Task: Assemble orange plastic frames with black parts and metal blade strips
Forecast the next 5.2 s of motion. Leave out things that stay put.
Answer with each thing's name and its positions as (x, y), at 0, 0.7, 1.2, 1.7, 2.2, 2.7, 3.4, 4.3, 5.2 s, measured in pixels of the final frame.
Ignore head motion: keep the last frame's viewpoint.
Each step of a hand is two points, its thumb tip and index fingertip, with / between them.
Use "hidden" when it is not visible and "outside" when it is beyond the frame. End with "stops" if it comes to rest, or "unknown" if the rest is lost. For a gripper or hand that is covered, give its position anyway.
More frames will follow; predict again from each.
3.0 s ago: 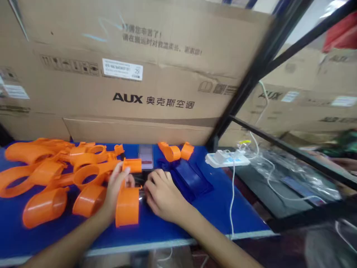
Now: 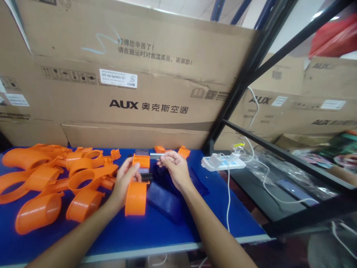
orange plastic tape dispenser frame: (137, 188) (133, 191) (134, 201) (133, 196) (134, 200) (127, 193) (129, 194) (137, 201) (141, 197)
metal blade strip: (157, 155) (155, 159) (151, 166) (147, 162) (143, 165) (134, 159) (136, 159) (141, 164) (148, 162)
black plastic part: hidden hidden hidden hidden hidden (143, 179) (140, 177) (142, 170) (148, 166)
left hand: (139, 163)/(139, 161) (136, 164)/(137, 168) (139, 172)/(142, 169) (136, 169)/(139, 167) (140, 172)/(142, 168) (131, 165)/(128, 177) (132, 165)/(131, 175) (141, 173)/(142, 165) (148, 168)/(149, 165)
right hand: (162, 156)/(164, 156) (159, 161)/(161, 162) (155, 169)/(159, 170) (158, 165)/(156, 163) (153, 172)/(149, 168) (148, 182)/(147, 178) (146, 177)/(146, 175) (150, 175)/(143, 166) (156, 171)/(151, 166)

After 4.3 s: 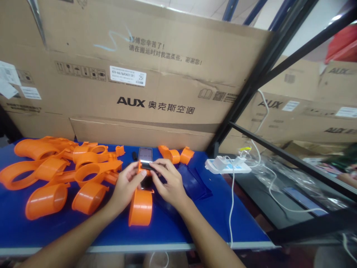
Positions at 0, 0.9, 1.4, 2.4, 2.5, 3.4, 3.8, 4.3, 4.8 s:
left hand: (146, 170)/(146, 163) (152, 166)/(153, 163) (150, 168)/(150, 170) (148, 167)/(146, 174) (148, 167)/(146, 174) (143, 163)/(145, 168) stops
right hand: (155, 172)/(148, 163) (161, 169)/(156, 164) (156, 174)/(150, 167) (166, 170)/(164, 168) (167, 169)/(163, 166) (160, 160)/(161, 148) (158, 162)/(160, 159) (161, 160)/(159, 155) (161, 157)/(168, 158)

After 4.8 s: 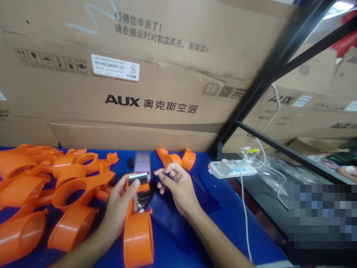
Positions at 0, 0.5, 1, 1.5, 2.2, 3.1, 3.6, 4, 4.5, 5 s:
orange plastic tape dispenser frame: (137, 225) (137, 225) (141, 225) (141, 225) (141, 224) (142, 239) (140, 234) (141, 236) (134, 221) (137, 194)
black plastic part: (139, 180) (139, 181) (138, 181) (137, 181) (137, 180) (143, 188) hidden hidden hidden (142, 158)
dark blue plastic side cover: (162, 179) (165, 181) (159, 179) (151, 178) (148, 180) (154, 194) (149, 189) (150, 192) (139, 173) hidden
left hand: (139, 179)/(140, 181) (139, 179)/(140, 182) (143, 185)/(140, 179) (143, 183)/(142, 177) (143, 183)/(141, 178) (153, 198)/(143, 168) (152, 191)/(155, 178) (153, 194)/(156, 178) (141, 175)/(137, 163) (131, 158)/(132, 149)
right hand: (161, 172)/(168, 171) (163, 170)/(157, 172) (159, 171)/(158, 172) (154, 181)/(155, 184) (152, 189)/(147, 184) (157, 185)/(145, 177) (150, 186)/(154, 181) (152, 184)/(154, 176) (159, 198)/(156, 168) (140, 221)/(139, 184)

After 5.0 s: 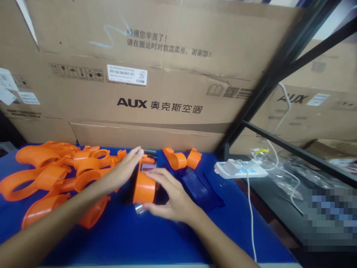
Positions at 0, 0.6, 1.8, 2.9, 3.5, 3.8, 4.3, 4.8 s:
orange plastic tape dispenser frame: (144, 181) (146, 173) (119, 164) (119, 158) stops
orange plastic tape dispenser frame: (104, 156) (104, 157) (102, 132) (156, 158) (146, 165) (144, 163) (132, 159) (132, 159)
metal blade strip: hidden hidden (140, 204) (140, 204) (140, 204) (140, 204) (140, 204) (141, 196)
orange plastic tape dispenser frame: (93, 211) (114, 205) stops
left hand: (140, 153)/(140, 146) (116, 172)/(119, 161) (100, 115)/(103, 116) (145, 143)/(144, 134) (146, 154)/(144, 154) (145, 151)/(146, 146) (133, 141)/(130, 147) (134, 142)/(131, 149)
right hand: (147, 206)/(147, 174) (149, 188)/(152, 162) (119, 171)/(119, 156) (171, 149)/(146, 155) (153, 163)/(146, 165) (153, 163)/(149, 169) (145, 206)/(145, 206) (151, 192)/(150, 194)

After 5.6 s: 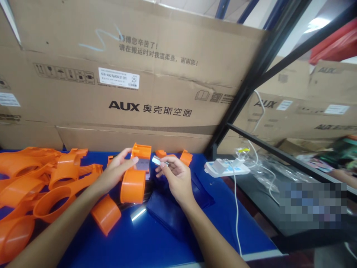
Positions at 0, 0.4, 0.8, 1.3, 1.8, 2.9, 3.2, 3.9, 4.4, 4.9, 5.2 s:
orange plastic tape dispenser frame: (134, 178) (131, 187) (132, 188) (133, 190) (135, 194) (131, 179) (137, 182) (143, 197) (138, 200) (131, 193) (132, 192)
metal blade strip: (158, 162) (161, 158) (162, 158) (160, 159) (159, 160) (136, 147) (140, 149) (148, 159) (144, 157) (141, 156) (140, 155)
black plastic part: hidden hidden hidden hidden hidden (151, 183) (152, 184) (150, 164) (146, 165) (142, 160) (142, 160)
left hand: (138, 158)/(140, 151) (139, 159)/(141, 160) (138, 161)/(140, 159) (141, 161)/(146, 158) (144, 164)/(149, 160) (134, 151)/(136, 152) (138, 156)/(139, 154) (147, 171)/(148, 165) (146, 170)/(150, 167) (140, 156)/(138, 162) (140, 156)/(138, 162)
right hand: (161, 163)/(162, 160) (162, 160)/(164, 156) (163, 160)/(164, 157) (164, 159)/(165, 156) (160, 163)/(159, 160) (150, 183)/(149, 179) (150, 185)/(148, 181) (156, 169)/(153, 160) (154, 172)/(149, 162) (157, 170)/(156, 168) (155, 181)/(155, 179)

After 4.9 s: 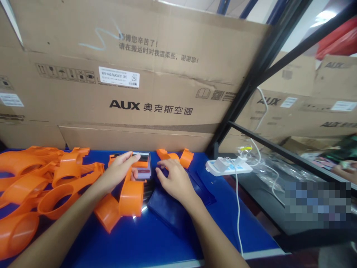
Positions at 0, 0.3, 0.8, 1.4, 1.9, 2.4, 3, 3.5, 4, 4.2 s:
orange plastic tape dispenser frame: (132, 191) (133, 190) (134, 189) (138, 192) (136, 196) (136, 195) (139, 195) (140, 195) (133, 210) (138, 218)
black plastic part: (142, 159) (142, 158) (142, 158) (141, 158) (140, 162) (139, 160) (139, 160) (140, 160) (143, 163) (146, 167)
dark blue plastic side cover: hidden hidden (162, 171) (155, 160) (152, 164) (150, 161) (150, 161) (150, 162) (151, 169) (156, 172)
left hand: (140, 154)/(138, 160) (140, 155)/(138, 161) (140, 153)/(139, 160) (144, 160)/(146, 158) (143, 166)/(145, 162) (141, 165)/(144, 162) (144, 165)/(146, 159) (144, 165)/(146, 161) (148, 170)/(150, 155) (152, 174)/(154, 155)
right hand: (158, 168)/(157, 166) (155, 179)/(156, 177) (160, 168)/(158, 170) (155, 164)/(155, 162) (152, 170)/(152, 166) (153, 171)/(149, 161) (155, 172)/(150, 158) (155, 173)/(151, 158) (160, 164)/(154, 152) (159, 166)/(152, 156)

